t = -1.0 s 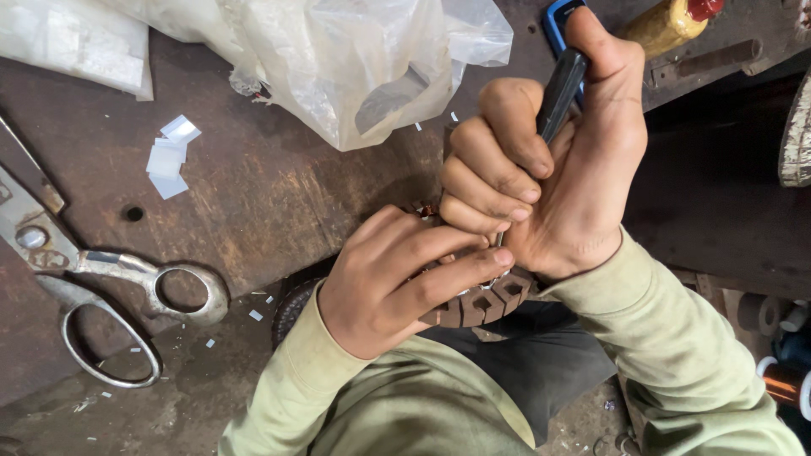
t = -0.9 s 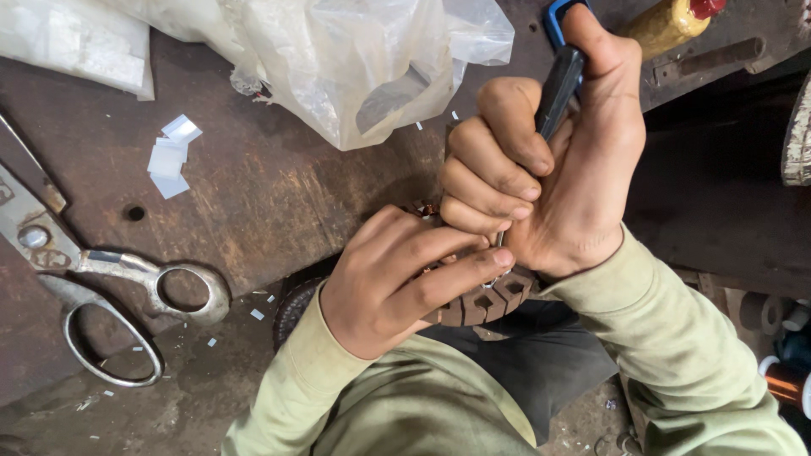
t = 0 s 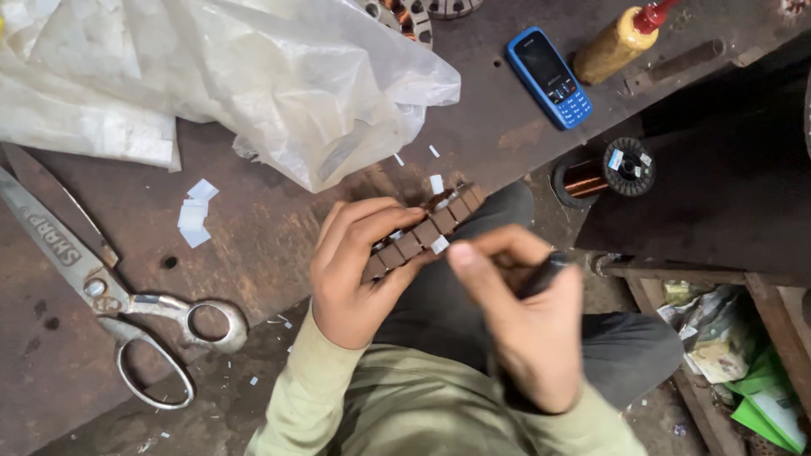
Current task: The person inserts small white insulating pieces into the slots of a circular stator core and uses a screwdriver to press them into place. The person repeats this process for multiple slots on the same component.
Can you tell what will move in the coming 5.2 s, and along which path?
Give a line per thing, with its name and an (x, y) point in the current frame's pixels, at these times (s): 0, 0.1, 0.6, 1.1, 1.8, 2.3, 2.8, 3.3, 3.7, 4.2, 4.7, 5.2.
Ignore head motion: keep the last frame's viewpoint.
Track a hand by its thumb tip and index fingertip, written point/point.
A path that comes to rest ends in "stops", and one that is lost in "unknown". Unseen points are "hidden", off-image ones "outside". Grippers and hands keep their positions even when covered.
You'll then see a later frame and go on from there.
circular stator core with shaft: (419, 233) (423, 228) (435, 237) (450, 229) (446, 230) (446, 224) (452, 214) (472, 231) (465, 225) (437, 206) (421, 197) (434, 201)
black-handled screwdriver: (532, 286) (514, 291) (514, 271) (559, 271) (532, 244) (517, 236) (542, 177) (507, 99) (492, 103) stops
small white insulating piece: (440, 244) (452, 242) (480, 278) (544, 284) (536, 222) (530, 202) (525, 187) (540, 163) (539, 161) (564, 203) (615, 289) (588, 237)
left hand: (429, 252)/(406, 209) (421, 249)/(407, 211) (426, 259)/(419, 235) (462, 255)/(441, 197) (465, 253)/(462, 200) (462, 252)/(462, 203) (482, 274)/(456, 181) (503, 258)/(450, 186) (497, 248)/(451, 186) (441, 234)/(424, 171) (420, 219)/(397, 162) (416, 221)/(424, 213)
right hand: (460, 254)/(462, 264) (448, 257)/(448, 261) (469, 250)/(465, 264) (521, 254)/(523, 268) (481, 216)/(478, 194) (476, 221)/(464, 218) (506, 170)/(499, 158) (500, 117)/(512, 63) (482, 158)/(487, 141) (500, 204)/(494, 186) (521, 229)/(529, 219) (491, 186)/(501, 170)

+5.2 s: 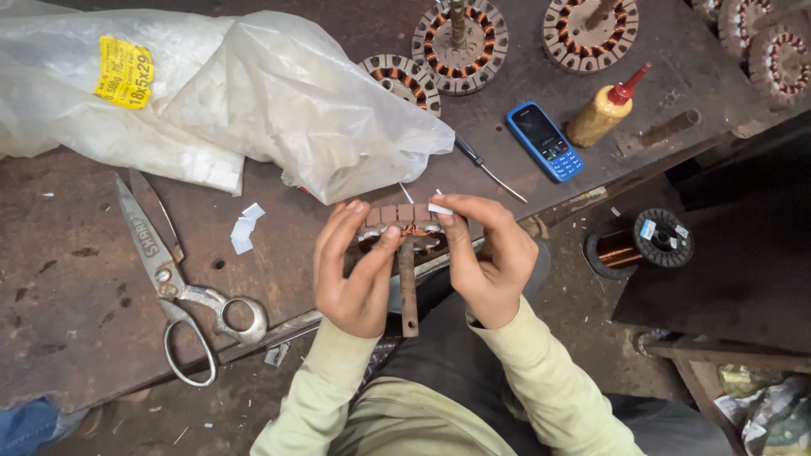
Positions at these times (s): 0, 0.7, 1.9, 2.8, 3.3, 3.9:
circular stator core with shaft: (404, 222) (409, 225) (406, 220) (400, 220) (407, 245) (413, 281)
small white insulating piece: (440, 209) (472, 251) (422, 223) (385, 220) (400, 248) hidden
left hand: (395, 240)/(391, 227) (388, 244)/(401, 230) (411, 238)/(405, 204) (402, 239)/(402, 201) (423, 263)/(412, 223) (417, 307)/(410, 264)
right hand: (449, 213)/(454, 200) (468, 241)/(472, 237) (442, 242)/(436, 231) (413, 249)/(410, 232) (415, 279)/(443, 199) (415, 324)/(428, 258)

